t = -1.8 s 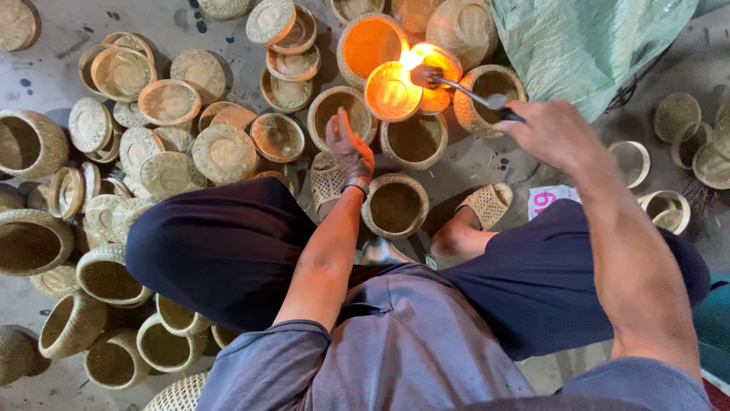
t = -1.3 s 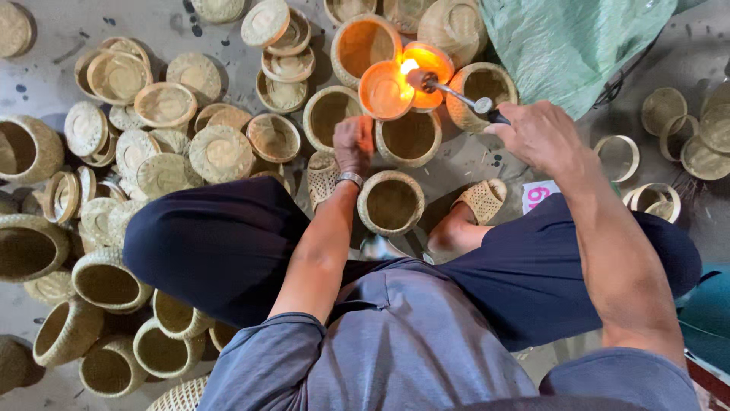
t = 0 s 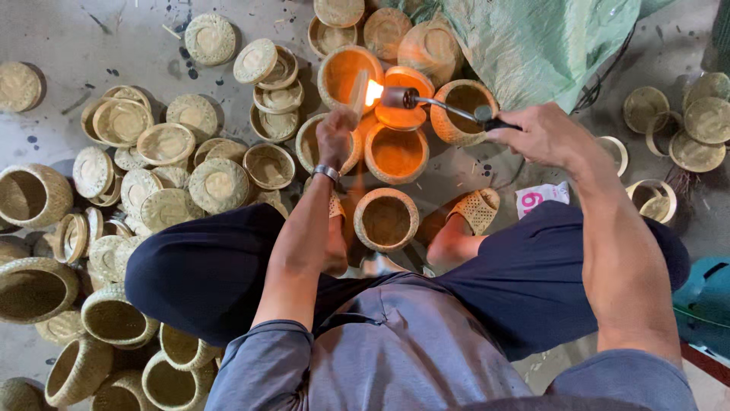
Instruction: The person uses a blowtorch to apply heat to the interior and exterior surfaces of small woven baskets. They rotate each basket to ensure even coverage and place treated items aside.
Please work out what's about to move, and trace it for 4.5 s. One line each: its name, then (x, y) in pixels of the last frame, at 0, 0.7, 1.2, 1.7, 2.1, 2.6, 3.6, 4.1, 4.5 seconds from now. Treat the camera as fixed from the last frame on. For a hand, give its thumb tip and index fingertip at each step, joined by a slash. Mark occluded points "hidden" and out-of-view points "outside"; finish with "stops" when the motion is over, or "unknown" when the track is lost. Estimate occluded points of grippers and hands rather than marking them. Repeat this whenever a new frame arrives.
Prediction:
gas blowtorch: (453, 110) (442, 100) (464, 69) (448, 65) (452, 64) (415, 105) (451, 119) (431, 101) (425, 95)
round woven lid: (359, 94) (344, 84) (122, 114) (102, 99) stops
round woven lid: (278, 96) (278, 96) (278, 96) (278, 96) (284, 100) (362, 93) (356, 112) (351, 101) (339, 89)
left hand: (348, 122)/(353, 115) (326, 106)/(328, 102) (230, 118)/(228, 118) (272, 103)/(257, 106) (295, 127)/(284, 125) (316, 134)/(306, 128) (353, 138)/(360, 130) (324, 107)/(328, 100) (313, 107)/(314, 96)
right hand: (492, 135)/(491, 128) (477, 131)/(475, 114) (497, 103)/(510, 102) (489, 99)/(502, 81) (485, 99)/(498, 86) (441, 131)/(452, 123) (478, 146)/(486, 140) (467, 132)/(465, 129) (459, 125)/(461, 117)

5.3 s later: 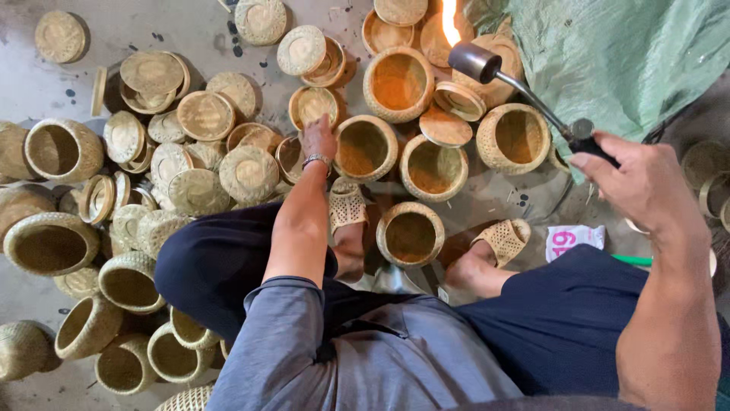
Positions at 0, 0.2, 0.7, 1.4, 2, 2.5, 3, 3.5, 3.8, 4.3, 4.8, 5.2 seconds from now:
gas blowtorch: (542, 108) (544, 104) (551, 107) (472, 144) (493, 154) (537, 157) (501, 168) (519, 152) (500, 159) (479, 139) (504, 133) (567, 96)
round woven lid: (313, 108) (317, 113) (324, 78) (423, 123) (423, 123) (414, 112) (400, 94) (406, 93) (399, 91) (377, 94) (386, 94) (414, 103)
left hand: (334, 129)/(328, 122) (324, 135)/(324, 133) (341, 106)/(342, 99) (364, 155)/(358, 134) (405, 162)/(408, 153) (405, 133)/(410, 124) (373, 113)/(377, 101) (373, 113)/(377, 102) (367, 110)/(369, 100) (370, 107)/(372, 94) (366, 108)/(370, 95) (383, 127)/(389, 96)
right hand: (579, 157)/(594, 137) (578, 151)/(590, 130) (584, 156)/(598, 135) (497, 176)/(512, 167) (521, 185)/(535, 178) (565, 194)/(569, 183) (543, 201)/(541, 181) (552, 190)/(553, 168) (543, 193)/(546, 171) (521, 186)/(524, 156) (541, 176)/(544, 152) (566, 162)/(576, 164)

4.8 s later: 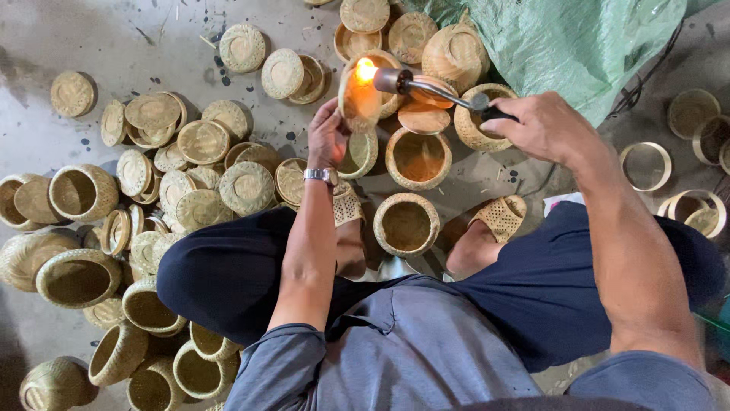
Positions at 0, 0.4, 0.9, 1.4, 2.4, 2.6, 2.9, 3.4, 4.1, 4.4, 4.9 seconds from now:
gas blowtorch: (449, 97) (495, 53) (489, 50) (454, 54) (459, 93) (525, 55) (513, 44) (549, 35) (506, 53) (483, 88) (430, 133)
round woven lid: (359, 96) (383, 97) (446, 120) (469, 113) (334, 83) (213, 106) (158, 147) stops
round woven lid: (283, 73) (283, 73) (283, 73) (283, 73) (283, 73) (283, 73) (283, 73) (283, 73) (285, 61) (387, 101) (393, 117)
left hand: (339, 108)/(342, 97) (353, 118)/(354, 91) (410, 119)/(417, 103) (469, 148)/(465, 122) (325, 117)/(320, 112) (255, 131)/(260, 131) (327, 133)/(320, 125) (282, 81)/(273, 97) (282, 86)/(280, 86) (369, 116)/(368, 116) (339, 140)/(331, 133)
right hand: (487, 128)/(490, 109) (507, 111)/(520, 114) (491, 107)/(499, 105) (473, 118)/(491, 117) (501, 132)/(503, 138) (553, 100)/(553, 100) (546, 89)/(556, 92) (583, 97)/(588, 112) (542, 100)/(555, 85) (522, 125)/(533, 125) (459, 154)/(471, 145)

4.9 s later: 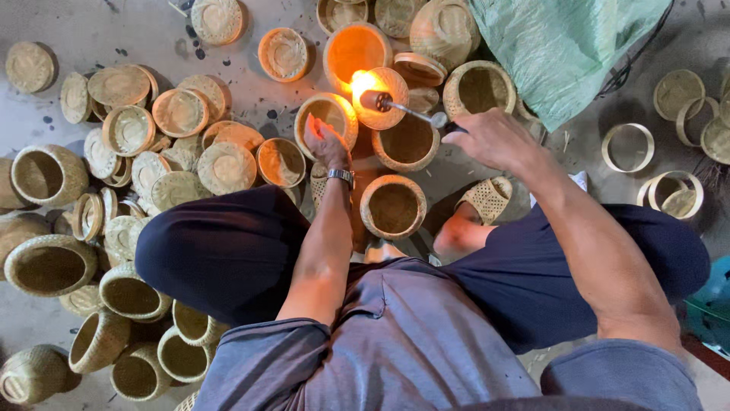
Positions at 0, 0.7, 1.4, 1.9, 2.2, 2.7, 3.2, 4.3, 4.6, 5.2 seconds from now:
gas blowtorch: (417, 115) (453, 99) (462, 111) (438, 117) (471, 91) (457, 114) (487, 76) (483, 95) (499, 88) (492, 97)
round woven lid: (380, 98) (380, 99) (383, 95) (388, 86) (388, 91) (297, 87) (256, 116) stops
round woven lid: (420, 69) (420, 69) (420, 69) (420, 69) (420, 69) (420, 69) (420, 69) (380, 66) (381, 63) (377, 78)
left hand: (323, 121)/(315, 114) (366, 117)/(364, 127) (378, 135)/(380, 114) (351, 130)/(350, 125) (370, 108)/(369, 114) (294, 113)/(295, 116) (373, 104)/(376, 105) (357, 80)/(360, 67) (349, 75)/(354, 63) (385, 115)/(387, 105)
right hand: (446, 138)/(459, 129) (482, 130)/(500, 124) (500, 136)/(506, 134) (469, 137)/(477, 126) (500, 124)/(509, 118) (486, 135)/(504, 132) (511, 105)/(522, 107) (521, 130)/(524, 128) (530, 125)/(534, 127) (527, 133)/(535, 129)

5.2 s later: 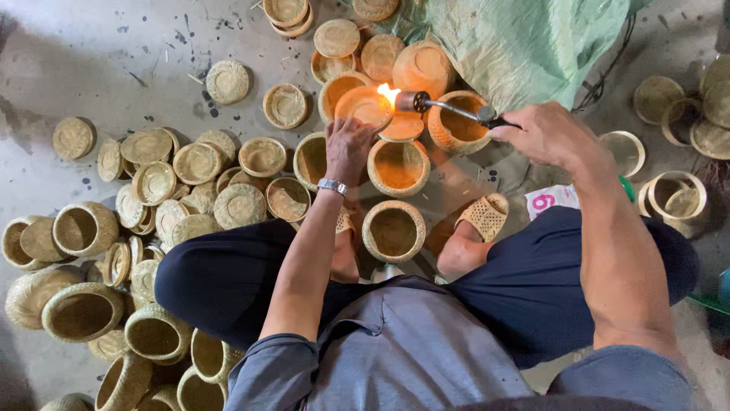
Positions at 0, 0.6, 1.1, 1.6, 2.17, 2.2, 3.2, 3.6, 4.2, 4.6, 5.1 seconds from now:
gas blowtorch: (460, 111) (474, 98) (430, 136) (415, 144) (460, 82) (462, 80) (449, 119) (463, 115) (454, 103) (441, 141) (438, 143)
round woven lid: (364, 111) (375, 123) (369, 158) (374, 156) (259, 154) (235, 165) (139, 220) stops
round woven lid: (400, 126) (400, 126) (400, 126) (400, 126) (400, 126) (400, 126) (400, 126) (402, 124) (377, 128) (380, 141) (380, 141)
left hand: (373, 140)/(374, 132) (366, 161)/(370, 149) (330, 177)/(319, 168) (348, 175)/(353, 183) (276, 176)/(275, 174) (272, 178)/(270, 175) (368, 158)/(364, 154) (393, 134)/(376, 130) (374, 152)/(381, 139) (352, 178)/(346, 161) (351, 170)/(354, 170)
right hand: (494, 136)/(503, 134) (514, 127)/(519, 124) (464, 155)/(468, 146) (443, 163)/(445, 147) (500, 113)/(509, 116) (501, 111)/(509, 114) (468, 134)/(485, 132) (489, 135)/(500, 135) (485, 128)/(489, 129) (470, 154)/(484, 152) (460, 155)/(477, 150)

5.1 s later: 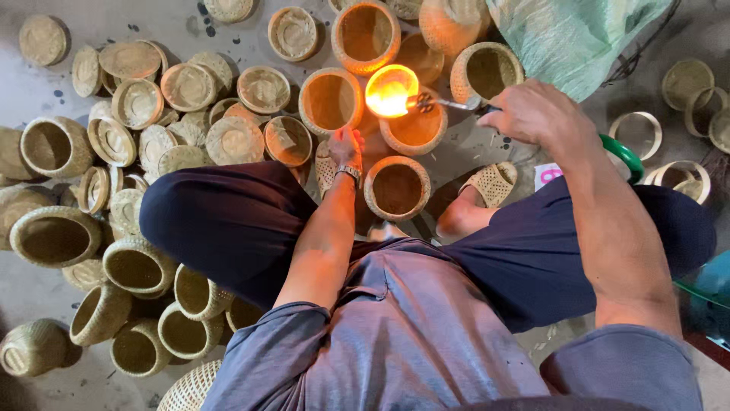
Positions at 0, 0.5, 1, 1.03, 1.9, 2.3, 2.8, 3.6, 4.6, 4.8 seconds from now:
gas blowtorch: (456, 104) (460, 68) (505, 34) (501, 35) (363, 91) (344, 114) (350, 96) (320, 107) (430, 75) (451, 84)
round woven lid: (391, 90) (382, 107) (140, 105) (129, 117) stops
left hand: (348, 125)/(351, 125) (370, 117)/(370, 124) (286, 108)/(279, 108) (298, 112)/(287, 112) (299, 136)/(279, 139) (284, 136)/(267, 140) (279, 137)/(266, 138) (289, 136)/(286, 136) (359, 130)/(356, 122) (347, 106)/(344, 104)
right hand: (479, 120)/(497, 117) (490, 99)/(503, 99) (523, 62)/(541, 57) (519, 63)/(538, 58) (393, 112)/(410, 110) (373, 126)/(391, 118) (375, 102)/(380, 101) (348, 117)/(367, 110) (473, 97)/(476, 85) (493, 105)/(495, 100)

